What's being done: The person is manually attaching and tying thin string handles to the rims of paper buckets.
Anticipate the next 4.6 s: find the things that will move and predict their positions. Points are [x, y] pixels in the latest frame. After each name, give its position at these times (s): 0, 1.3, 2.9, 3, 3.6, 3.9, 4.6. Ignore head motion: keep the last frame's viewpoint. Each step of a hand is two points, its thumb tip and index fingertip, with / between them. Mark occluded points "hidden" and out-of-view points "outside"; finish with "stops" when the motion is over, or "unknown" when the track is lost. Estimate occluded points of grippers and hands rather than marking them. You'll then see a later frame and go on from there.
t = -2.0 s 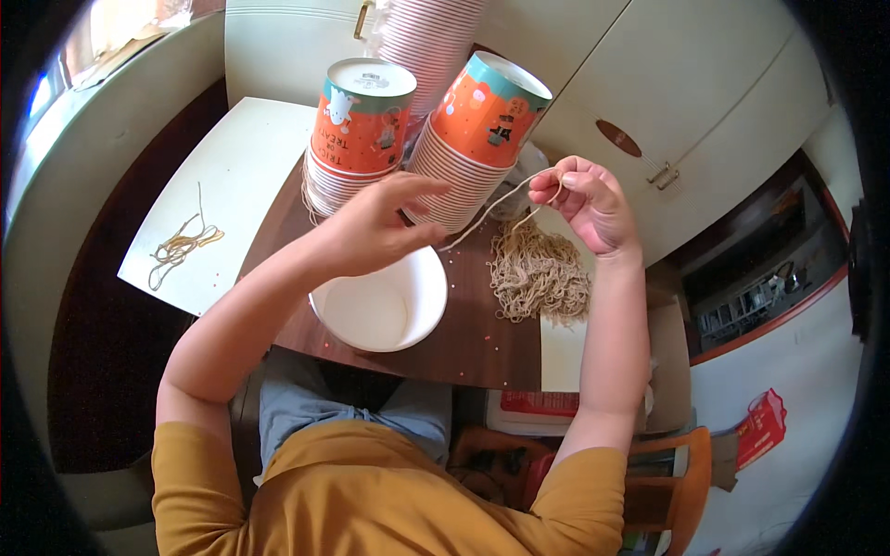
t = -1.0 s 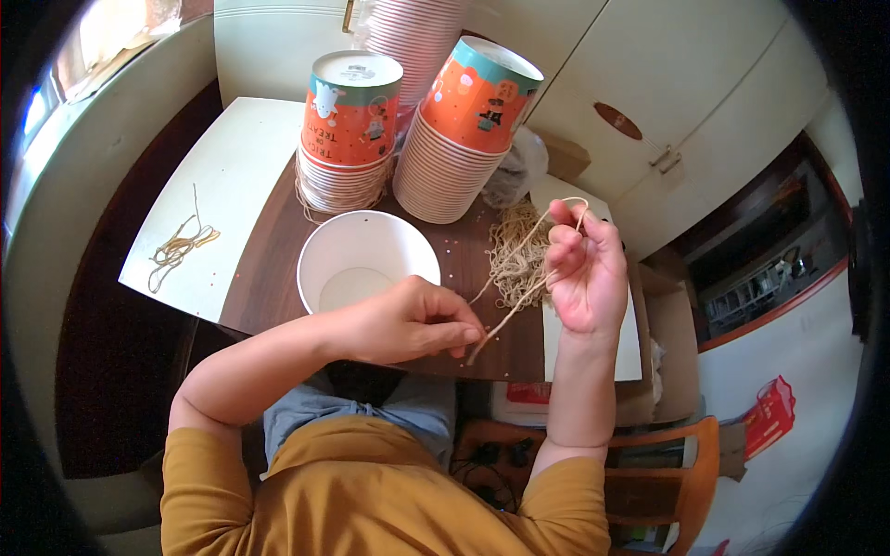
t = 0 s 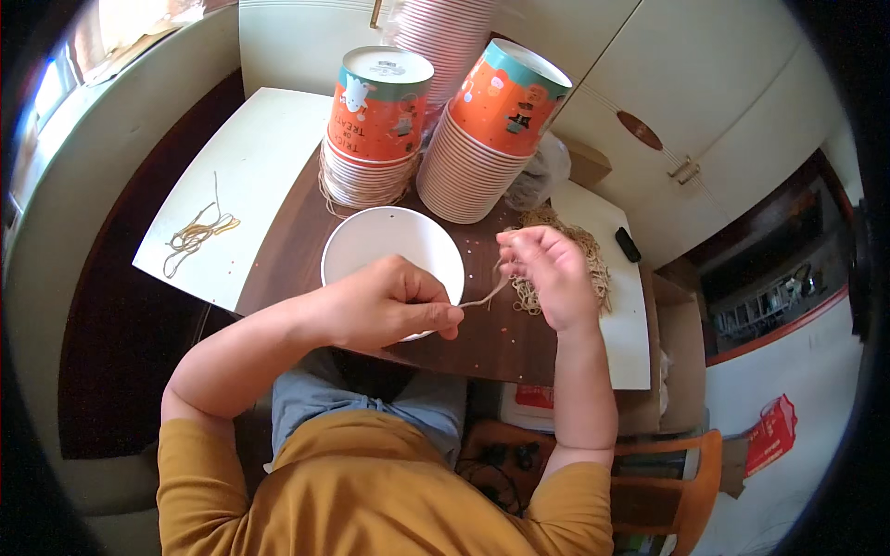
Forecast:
orange and teal paper bucket: [392, 257] [411, 308] [406, 318] [407, 317] [394, 262] [387, 234] [389, 249]
thin beige string: [489, 293] [423, 267] [479, 300] [479, 299] [343, 271] [384, 324] [351, 305]
left hand: [458, 316]/[443, 336] [356, 278]/[366, 250] [355, 265]/[365, 256] [355, 268]/[364, 259] [320, 286]/[324, 286] [350, 276]/[361, 275] [345, 304]/[354, 291]
right hand: [520, 241]/[520, 234] [418, 268]/[419, 269] [370, 267]/[375, 276] [370, 267]/[375, 276] [394, 337]/[406, 314] [397, 290]/[406, 288] [378, 292]/[371, 261]

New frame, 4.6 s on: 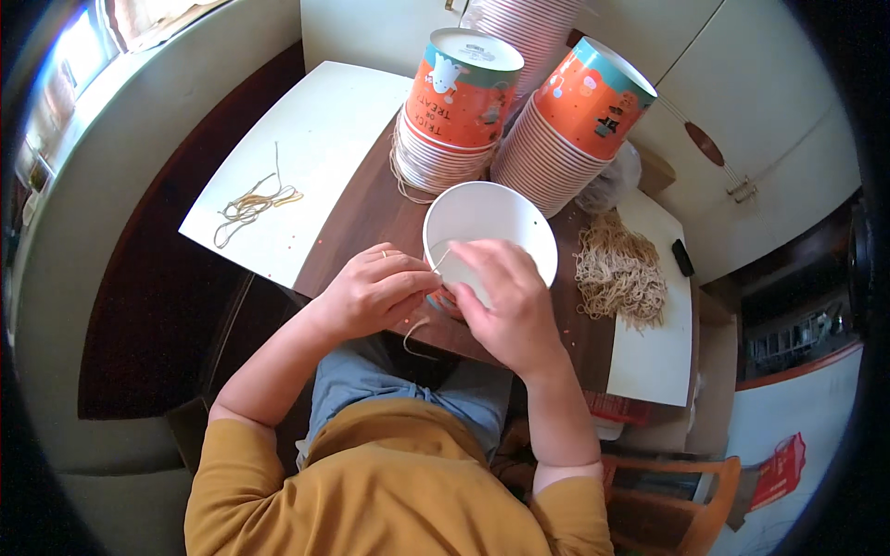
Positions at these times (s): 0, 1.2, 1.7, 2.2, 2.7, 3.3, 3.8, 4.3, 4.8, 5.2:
orange and teal paper bucket: [487, 243] [428, 209] [402, 207] [402, 210] [404, 212] [398, 201] [415, 200] [425, 233] [500, 265] [496, 276]
thin beige string: [428, 295] [414, 296] [399, 295] [410, 283] [409, 291] [405, 291] [398, 292] [351, 311] [385, 219] [480, 302]
left hand: [421, 293]/[434, 281] [417, 286]/[411, 281] [398, 285]/[392, 279] [397, 294]/[402, 280] [401, 297]/[401, 289] [396, 293]/[402, 293] [399, 297]/[400, 286] [342, 275]/[346, 280] [303, 155]/[309, 157] [479, 230]/[476, 209]
right hand: [461, 285]/[461, 252] [432, 286]/[426, 275] [420, 277]/[405, 269] [424, 279]/[408, 274] [429, 274]/[417, 275] [433, 264]/[442, 266] [398, 289]/[399, 269] [439, 304]/[440, 297] [561, 321]/[553, 294] [463, 219]/[462, 199]

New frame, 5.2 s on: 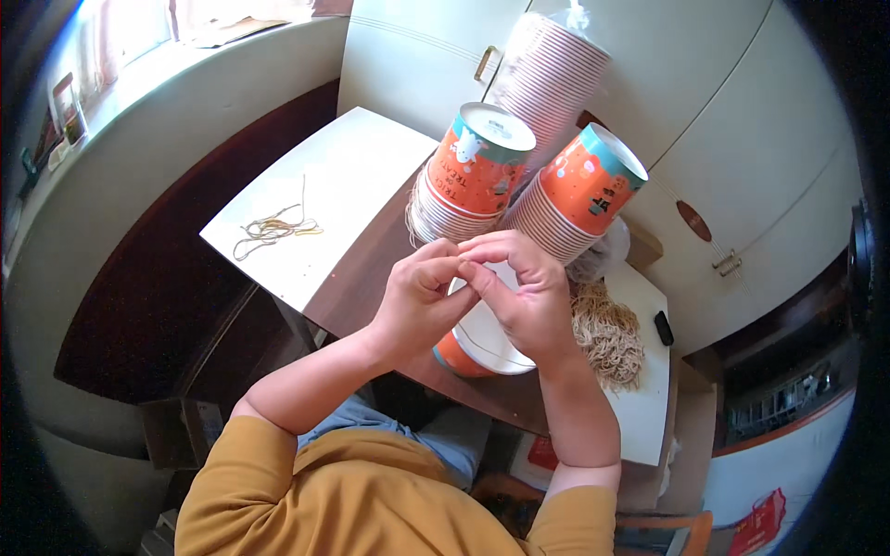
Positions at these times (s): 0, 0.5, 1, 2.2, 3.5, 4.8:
thin beige string: [476, 341] [480, 338] [473, 355] [469, 357] [476, 362] [473, 364]
left hand: [481, 284]/[482, 266] [448, 264]/[450, 259] [458, 282]/[466, 280] [439, 309]/[447, 300] [443, 325]/[445, 321] [432, 310]/[440, 302]
right hand: [471, 272]/[473, 256] [486, 286]/[485, 293] [472, 285]/[466, 290] [460, 305]/[453, 312] [459, 321]/[455, 323] [451, 313]/[451, 317]

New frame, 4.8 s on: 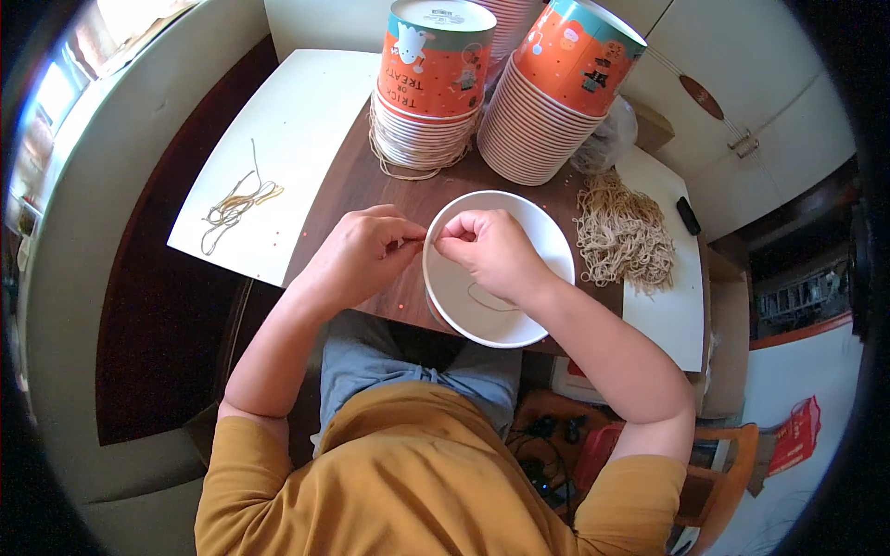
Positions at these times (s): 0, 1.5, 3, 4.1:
orange and teal paper bucket: [496, 271] [484, 250] [474, 238] [463, 237]
thin beige string: [478, 299] [436, 263] [438, 278] [433, 289]
left hand: [413, 248]/[421, 235] [385, 263]/[389, 264] [426, 287]/[429, 287] [421, 307]/[419, 301]
right hand: [440, 243]/[441, 248] [451, 328]/[455, 259] [451, 307]/[450, 288] [438, 306]/[444, 298]

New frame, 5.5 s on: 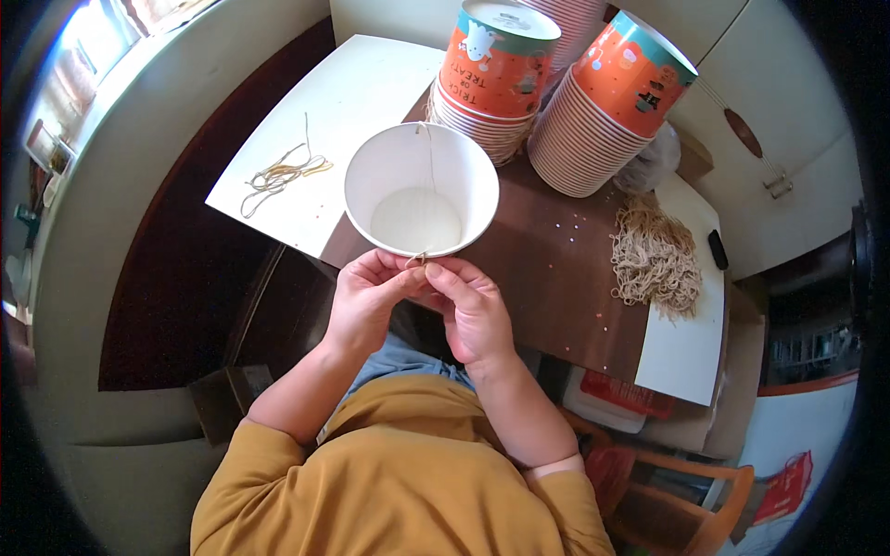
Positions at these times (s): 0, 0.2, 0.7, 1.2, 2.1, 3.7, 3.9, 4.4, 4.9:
orange and teal paper bucket: [421, 190] [422, 190] [426, 190] [436, 195] [422, 190] [410, 61] outside [503, 54] [503, 54]
thin beige string: [430, 195] [429, 200] [420, 200] [436, 206] [416, 200] [473, 160] [496, 103] hidden hidden
left hand: [415, 270]/[411, 264] [412, 267]/[411, 262] [418, 273]/[419, 262] [416, 276]/[419, 267] [412, 273]/[411, 265] [318, 65]/[313, 16] [483, 3]/outside [517, 77]/[474, 14] [547, 182]/[544, 111]
right hand: [436, 269]/[424, 258] [435, 268]/[423, 258] [443, 266]/[429, 260] [441, 271]/[426, 269] [452, 257]/[448, 253] [516, 98]/[509, 17] [563, 25]/outside [537, 83]/[552, 76] [644, 41]/[674, 34]

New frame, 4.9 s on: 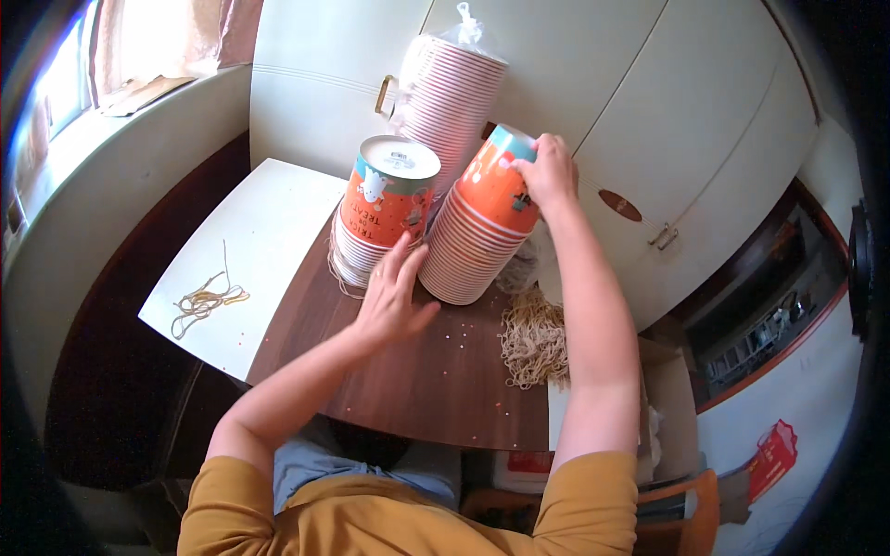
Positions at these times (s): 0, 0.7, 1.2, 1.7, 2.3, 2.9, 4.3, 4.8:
orange and teal paper bucket: [503, 181] [436, 319] [400, 351] [414, 360] [414, 360] [414, 360] [416, 356] [424, 365]
thin beige string: hidden hidden hidden [553, 299] [494, 315] [430, 356] [494, 350] [384, 331]
left hand: [430, 302]/[421, 244] [387, 310]/[375, 278] [349, 337]/[353, 319] [433, 323]/[437, 304] [470, 334]/[464, 334] [421, 359]/[420, 360] [394, 306]/[393, 306] [372, 330]/[373, 325]
right hand: [511, 159]/[538, 146] [499, 343]/[480, 329] [510, 312]/[520, 319] [577, 268]/[569, 277] [524, 294]/[526, 289] [437, 358]/[441, 345] [509, 331]/[508, 332] [393, 333]/[394, 338]

